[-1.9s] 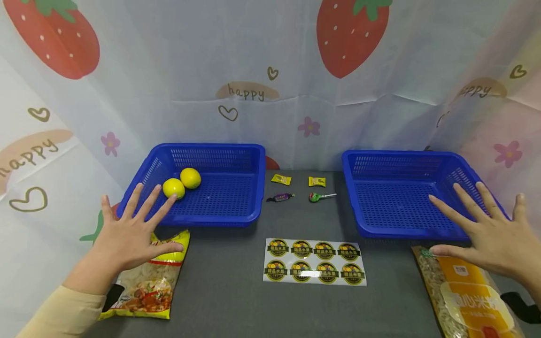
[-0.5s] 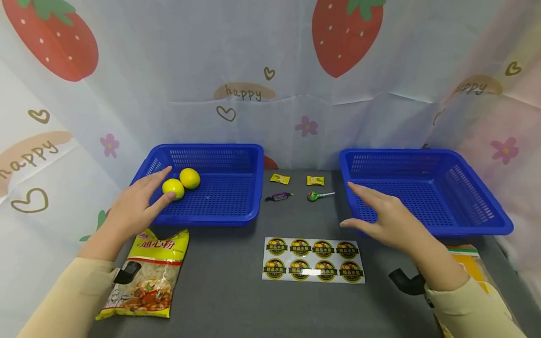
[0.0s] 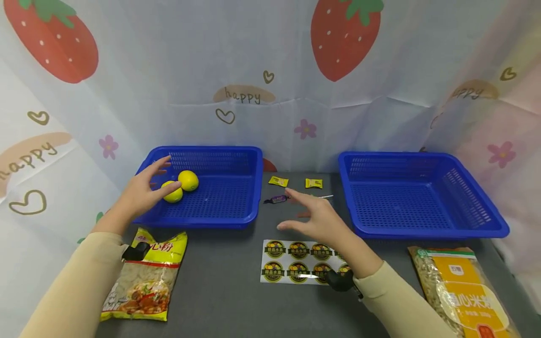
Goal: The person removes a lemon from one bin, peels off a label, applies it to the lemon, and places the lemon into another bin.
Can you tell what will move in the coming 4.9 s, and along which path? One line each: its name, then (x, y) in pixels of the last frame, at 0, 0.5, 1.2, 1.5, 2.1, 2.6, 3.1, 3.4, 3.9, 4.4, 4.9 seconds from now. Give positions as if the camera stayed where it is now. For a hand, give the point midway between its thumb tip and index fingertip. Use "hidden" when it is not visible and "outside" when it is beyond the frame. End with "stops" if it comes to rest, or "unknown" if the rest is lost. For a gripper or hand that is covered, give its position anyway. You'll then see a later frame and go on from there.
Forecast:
yellow lemon: (188, 181) (188, 181) (188, 181) (188, 181) (189, 181) (190, 181) (188, 170) (183, 163) (190, 157) (201, 171) (223, 187)
left hand: (180, 169) (192, 158) (198, 155) (200, 162) (198, 177) (197, 179) (198, 168) (194, 159) (199, 153) (210, 166) (228, 182)
right hand: (279, 205) (255, 202) stops

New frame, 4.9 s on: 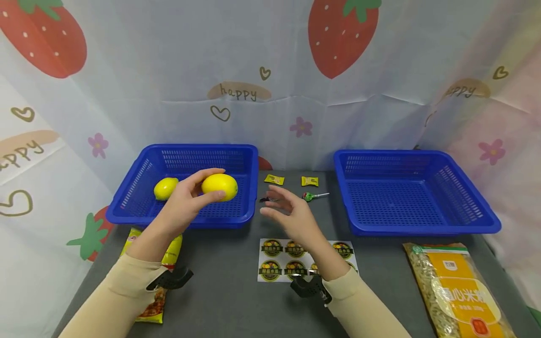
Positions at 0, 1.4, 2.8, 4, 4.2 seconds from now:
yellow lemon: (220, 187) (293, 215) (301, 223) (297, 214) (296, 213)
left hand: (225, 181) (285, 210) (286, 219) (273, 237) (273, 238)
right hand: (262, 195) (297, 210) (306, 215) (294, 206) (296, 208)

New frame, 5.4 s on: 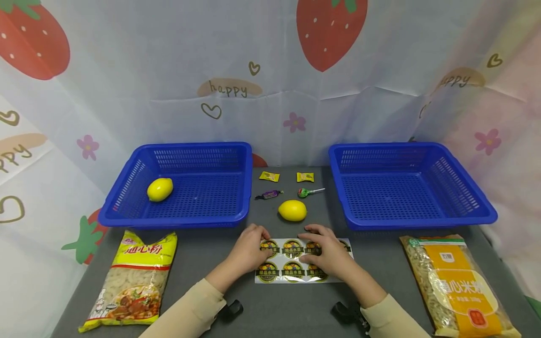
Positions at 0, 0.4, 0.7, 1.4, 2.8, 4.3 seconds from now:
yellow lemon: (292, 210) (292, 210) (292, 210) (292, 210) (296, 221) (293, 225)
round black and gold sticker: (270, 249) (270, 249) (271, 248) (273, 245) (276, 235) (280, 228)
left hand: (268, 241) (268, 238) (268, 237) (271, 234) (275, 227) (281, 220)
right hand: (293, 241) (294, 241) (294, 241) (295, 224) (290, 207) (288, 213)

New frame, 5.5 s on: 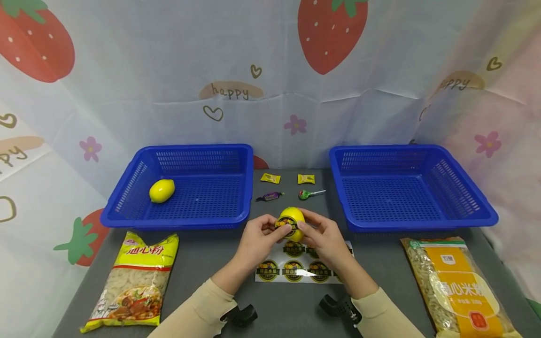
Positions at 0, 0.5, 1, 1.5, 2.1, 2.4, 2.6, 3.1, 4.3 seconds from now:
round black and gold sticker: (287, 225) (288, 226) (293, 227) (292, 227) (295, 231) (298, 231) (296, 225) (288, 225) (300, 225)
left hand: (283, 224) (284, 226) (284, 226) (284, 220) (283, 224) (283, 222) (284, 219) (283, 217) (296, 216)
right hand: (292, 213) (291, 216) (294, 215) (293, 215) (294, 217) (297, 215) (296, 214) (297, 220) (455, 183)

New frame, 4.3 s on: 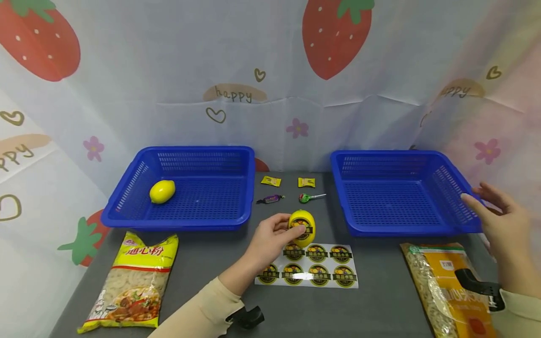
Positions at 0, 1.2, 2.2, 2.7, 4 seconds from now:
yellow lemon: (302, 228) (368, 208) (382, 202) (373, 185) (373, 185)
round black and gold sticker: (301, 228) (371, 207) (372, 189) (373, 180) (373, 180)
left hand: (297, 219) (360, 202) (365, 197) (365, 199) (356, 192)
right hand: (455, 188) (466, 207) (464, 207) (462, 206) (477, 196)

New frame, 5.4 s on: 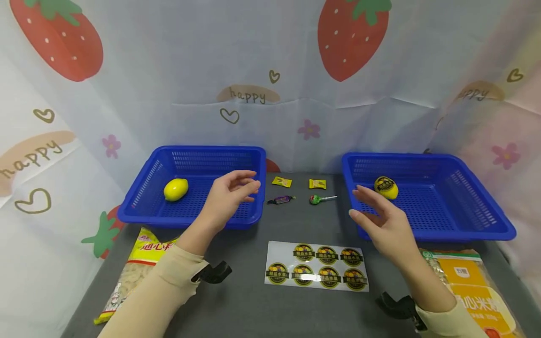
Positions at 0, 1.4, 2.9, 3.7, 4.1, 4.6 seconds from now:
yellow lemon: (176, 190) (176, 190) (178, 189) (186, 183) (196, 183) (230, 192)
left hand: (255, 177) (189, 171) (183, 183) (189, 177) (198, 177) (226, 185)
right hand: (344, 197) (258, 200) (256, 203) (261, 200) (271, 194) (273, 194)

